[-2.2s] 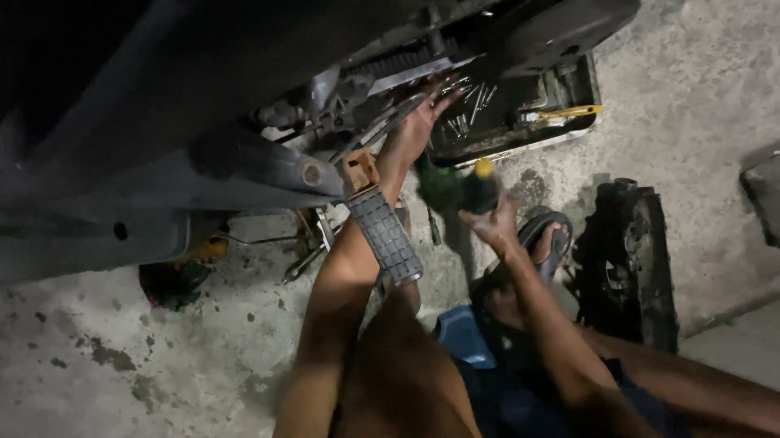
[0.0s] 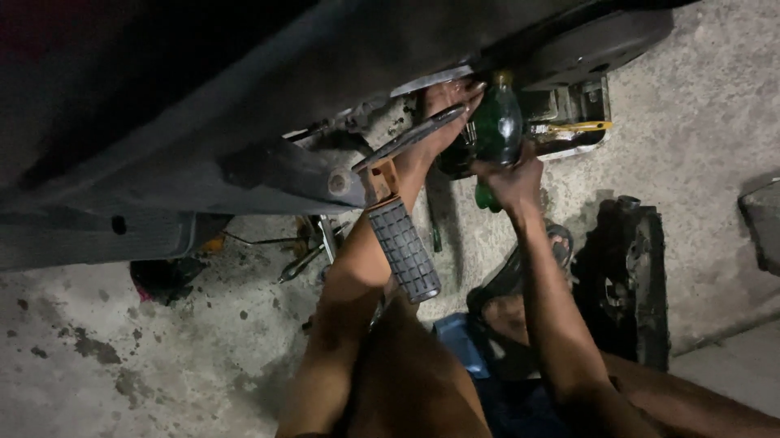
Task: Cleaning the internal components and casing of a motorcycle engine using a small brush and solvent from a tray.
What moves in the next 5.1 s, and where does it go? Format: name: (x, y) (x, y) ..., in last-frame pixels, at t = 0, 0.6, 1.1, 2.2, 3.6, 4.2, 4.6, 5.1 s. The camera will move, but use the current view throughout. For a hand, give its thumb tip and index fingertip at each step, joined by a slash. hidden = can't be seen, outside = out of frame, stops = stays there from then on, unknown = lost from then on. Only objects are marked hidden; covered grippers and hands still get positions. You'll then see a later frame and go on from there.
green plastic bottle with yellow cap: (497, 131) (501, 175) (494, 200) stops
small yellow-handled brush: (570, 128) (570, 128) (570, 128) (570, 128) (544, 114) (539, 99) (536, 90) (458, 91)
left hand: (456, 76)/(470, 76) (417, 85)/(445, 69) (398, 91)/(413, 89) (399, 123)/(406, 105) (435, 124)/(429, 90) (433, 130)/(424, 93) (412, 107)/(421, 105) (378, 99)/(385, 102)
right hand: (474, 164)/(502, 141) (478, 195)/(501, 166) (458, 204)/(492, 181) (614, 179)/(620, 178) (547, 116)/(546, 115) (499, 54)/(494, 57) (504, 78)/(491, 82) (454, 83)/(449, 94)

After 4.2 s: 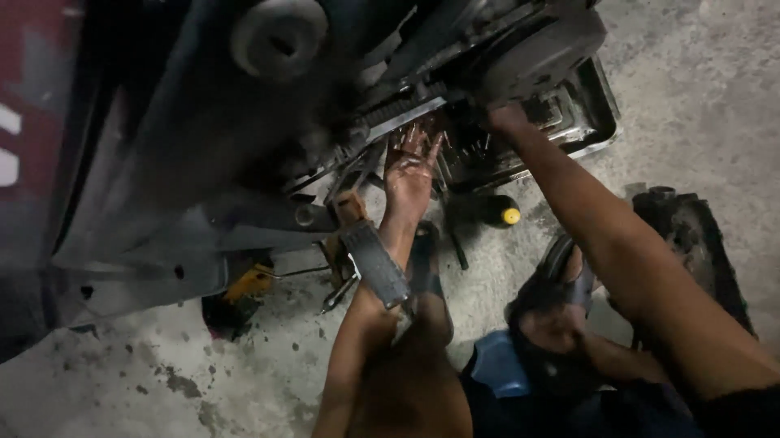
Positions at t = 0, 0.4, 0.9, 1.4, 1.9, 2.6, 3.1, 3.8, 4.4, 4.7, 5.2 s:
small yellow-handled brush: (526, 109) (523, 101) (442, 118) (445, 113) (458, 109) (450, 118) (511, 102) (510, 101) (509, 100) (508, 102) (518, 94)
left hand: (422, 157)/(408, 127) (401, 139)/(408, 137) (380, 137)/(387, 139) (381, 135)/(388, 139) (391, 131)/(395, 138) (389, 128)/(395, 135) (406, 114)/(416, 112) (413, 100)/(423, 109) (424, 113)/(431, 109) stops
right hand: (480, 77)/(476, 81) (492, 96)/(480, 103) (440, 111)/(436, 122) (445, 104)/(441, 115) (458, 108)/(447, 118) (450, 110)/(439, 120) (480, 112)/(489, 120) (488, 110)/(491, 109) (487, 103)/(498, 115) (470, 119)/(475, 116) (493, 93)/(496, 81)

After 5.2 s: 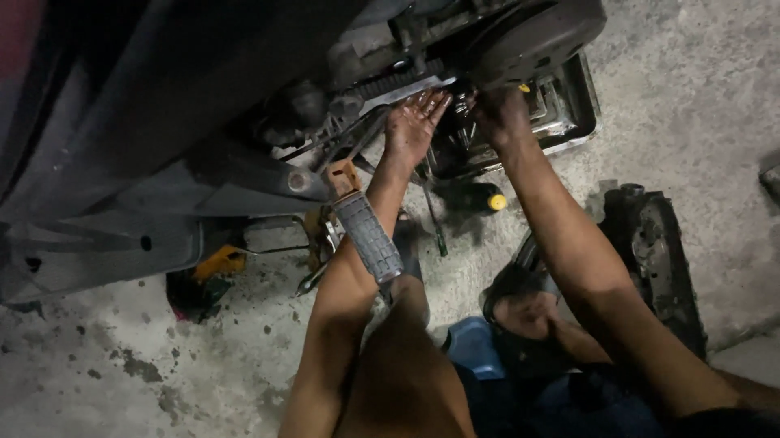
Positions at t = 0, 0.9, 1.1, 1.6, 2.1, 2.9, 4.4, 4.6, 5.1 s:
small yellow-handled brush: (512, 88) (623, 62) hidden hidden hidden (489, 77) (485, 84) (474, 78) (487, 80)
left hand: (414, 98)/(428, 93) (395, 109)/(408, 104) (394, 104)/(402, 97) (390, 112)/(394, 107) (387, 110)/(390, 110) (373, 120)/(379, 124) (374, 121)/(375, 123) (366, 125)/(374, 118) (379, 115)/(380, 116)
right hand: (487, 85)/(490, 73) (518, 49)/(503, 51) (461, 98)/(464, 88) (464, 90)/(457, 96) (460, 91)/(461, 97) (441, 95)/(439, 102) (440, 91)/(437, 99) (432, 89)/(429, 97) (429, 96)/(428, 99)

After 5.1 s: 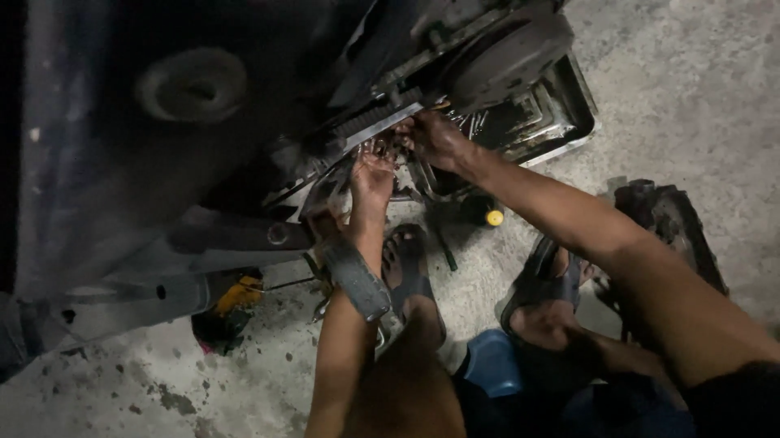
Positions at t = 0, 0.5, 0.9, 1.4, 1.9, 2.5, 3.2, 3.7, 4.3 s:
small yellow-handled brush: (418, 119) (429, 121) (419, 131) (416, 120) (502, 114) (527, 152) stops
rectangular metal solvent tray: (512, 125) (512, 125) (512, 125) (512, 125) (512, 125) (495, 133) (519, 122) (519, 115) (519, 115)
green-handled screwdriver: (441, 240) (441, 240) (441, 240) (441, 240) (441, 240) (441, 240) (441, 240) (441, 240) (431, 223)
left hand: (364, 140)/(365, 140) (365, 156)/(369, 151) (365, 154)/(367, 159) (364, 145)/(364, 141) (372, 156)/(370, 143) (368, 138)/(376, 123) (367, 126)/(383, 107) (372, 127)/(381, 112) (367, 149)/(374, 135)
right hand: (410, 116)/(410, 119) (424, 118)/(413, 124) (412, 135)/(410, 137) (418, 120)/(410, 123) (484, 114)/(484, 119) (544, 148)/(562, 152) (568, 138)/(579, 147) (565, 212)/(568, 221) (450, 245)/(452, 249)

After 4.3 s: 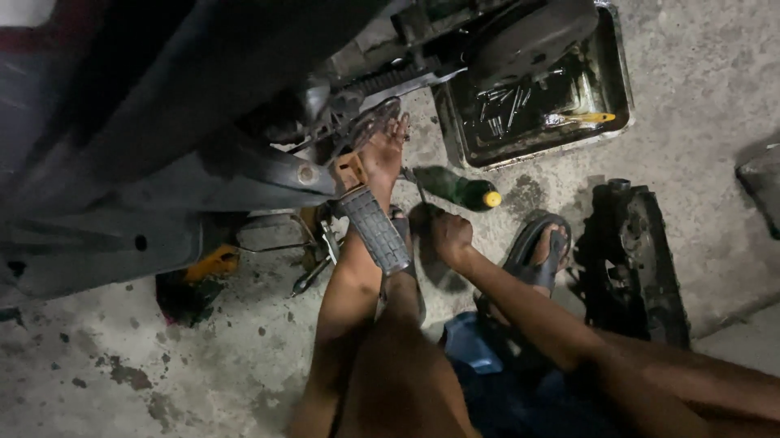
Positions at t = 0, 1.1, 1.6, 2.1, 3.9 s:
green-handled screwdriver: (425, 202) (431, 154) (427, 140) (413, 147) (415, 116)
left hand: (371, 118)/(379, 104) (393, 118)/(395, 101) (400, 106)/(401, 105) (369, 119)/(374, 117) (366, 95)/(380, 84)
right hand: (442, 224)/(443, 229) (444, 171)/(436, 169) (429, 145)/(419, 161) (418, 145)/(411, 165) (422, 117)/(412, 129)

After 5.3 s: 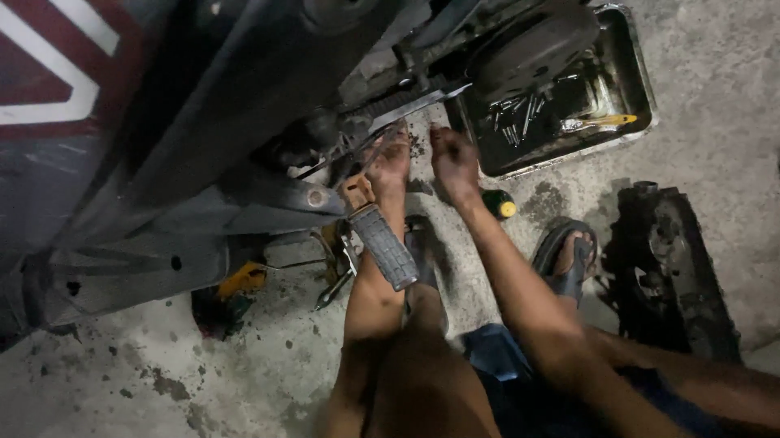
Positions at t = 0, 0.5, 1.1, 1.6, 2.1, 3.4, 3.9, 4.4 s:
green-handled screwdriver: (431, 125) (419, 135) (423, 139) (418, 141) (440, 153) (425, 179) (434, 165) (433, 169)
left hand: (373, 138)/(377, 132) (379, 132)/(380, 136) (382, 121)/(393, 113) (372, 151)/(372, 130) (392, 147)/(396, 149) (375, 171)/(379, 172) (407, 177)/(402, 184) (399, 146)/(401, 141)
right hand: (436, 137)/(427, 144) (422, 135)/(426, 150) (428, 137)/(424, 150) (420, 140)/(415, 156) (437, 161)/(438, 177) (423, 178)/(428, 191) (434, 173)/(438, 178) (434, 179)/(436, 187)

